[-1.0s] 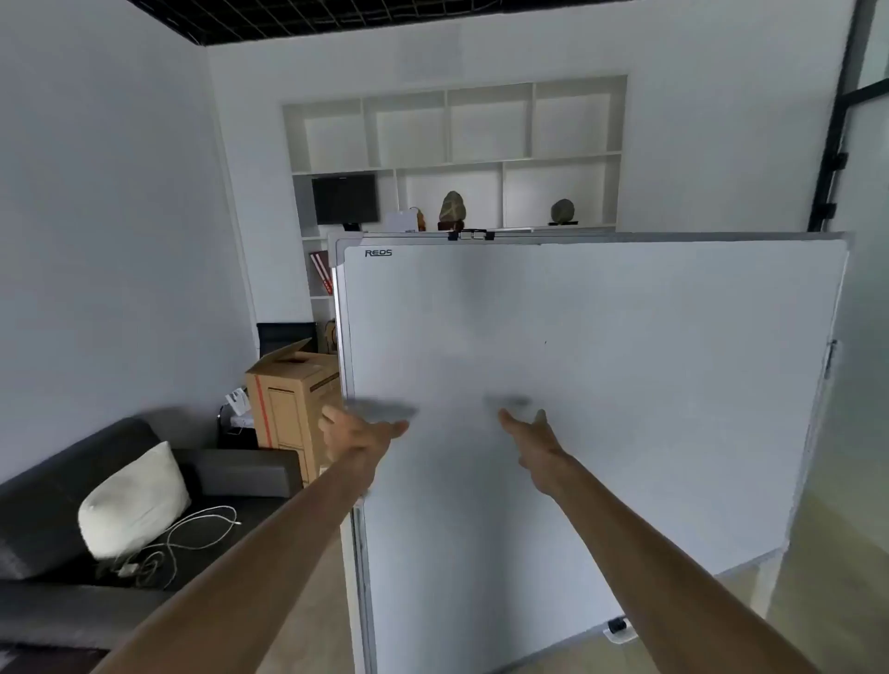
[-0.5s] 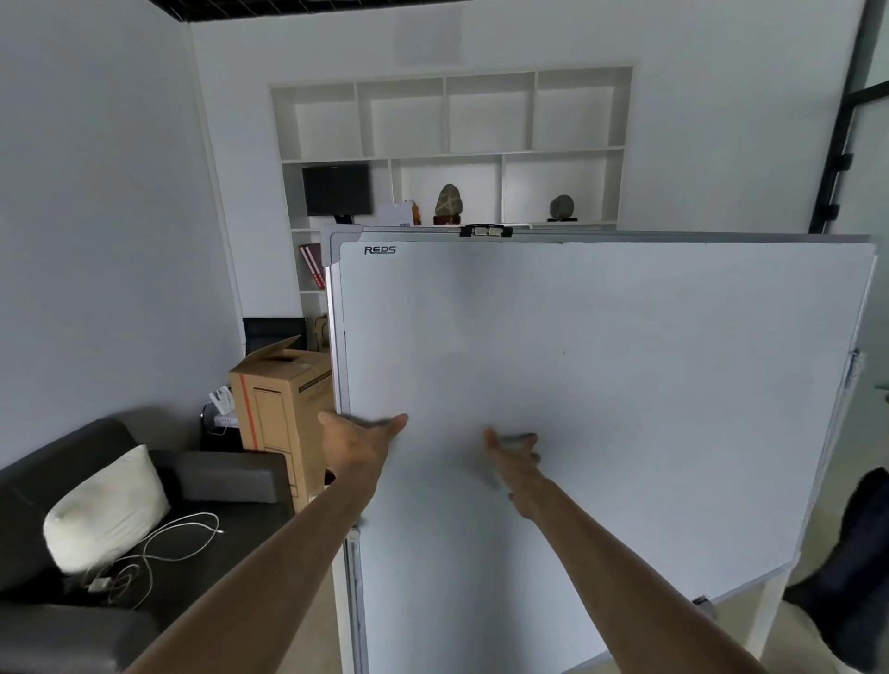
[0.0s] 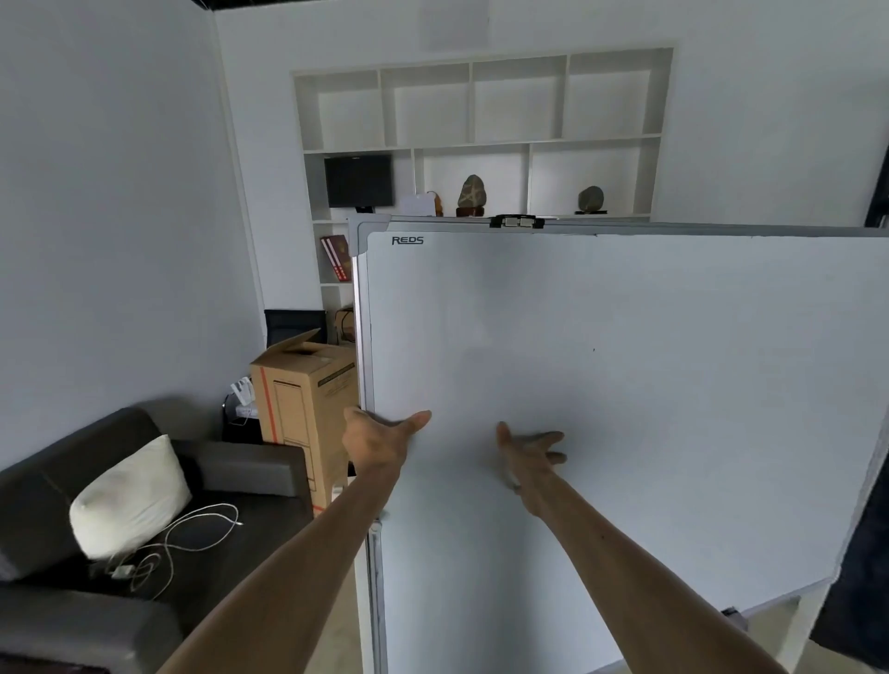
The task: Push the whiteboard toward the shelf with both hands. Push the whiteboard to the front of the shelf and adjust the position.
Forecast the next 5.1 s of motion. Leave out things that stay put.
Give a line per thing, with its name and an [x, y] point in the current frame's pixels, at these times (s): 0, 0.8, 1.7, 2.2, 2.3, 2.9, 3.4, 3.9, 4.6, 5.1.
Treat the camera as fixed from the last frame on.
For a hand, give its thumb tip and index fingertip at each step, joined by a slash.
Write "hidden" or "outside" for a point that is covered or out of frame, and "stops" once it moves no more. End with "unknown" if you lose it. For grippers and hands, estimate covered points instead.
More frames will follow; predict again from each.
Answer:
white whiteboard on a stand: [646, 442] [597, 412] [555, 373] [536, 354] [535, 351] [532, 334] [532, 322] [529, 313] [535, 303] [535, 299]
left hand: [427, 411]/[380, 418] [412, 378]/[376, 389] [408, 353]/[376, 356] [411, 333]/[384, 343] [413, 330]/[386, 342] [422, 315]/[400, 322] [434, 304]/[414, 310] [442, 295]/[424, 301] [456, 286]/[440, 291] [462, 281]/[445, 283]
right hand: [498, 419]/[551, 440] [469, 394]/[521, 405] [458, 364]/[500, 377] [454, 343]/[491, 358] [455, 340]/[491, 357] [458, 327]/[492, 339] [466, 314]/[496, 326] [469, 306]/[498, 316] [479, 299]/[505, 305] [481, 294]/[508, 300]

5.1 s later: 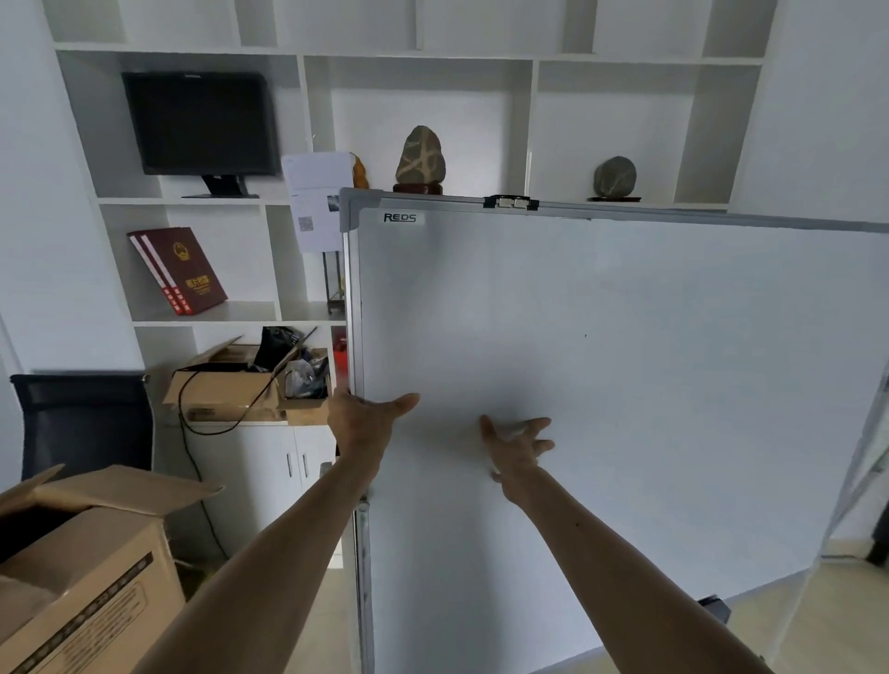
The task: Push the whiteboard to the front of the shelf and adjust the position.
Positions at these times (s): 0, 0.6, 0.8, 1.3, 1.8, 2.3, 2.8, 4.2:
white whiteboard on a stand: [633, 434] [596, 388] [592, 375] [577, 355] [556, 338] [553, 330] [547, 325] [547, 324]
left hand: [422, 394]/[369, 389] [428, 356]/[392, 357] [430, 347]/[396, 348] [433, 328]/[405, 335] [435, 314]/[407, 316] [436, 308]/[414, 307] [436, 302]/[420, 300] [436, 300]/[411, 297]
right hand: [476, 412]/[541, 418] [472, 370]/[526, 381] [471, 363]/[526, 374] [471, 346]/[521, 358] [463, 329]/[504, 340] [465, 321]/[509, 333] [462, 315]/[506, 328] [466, 318]/[503, 325]

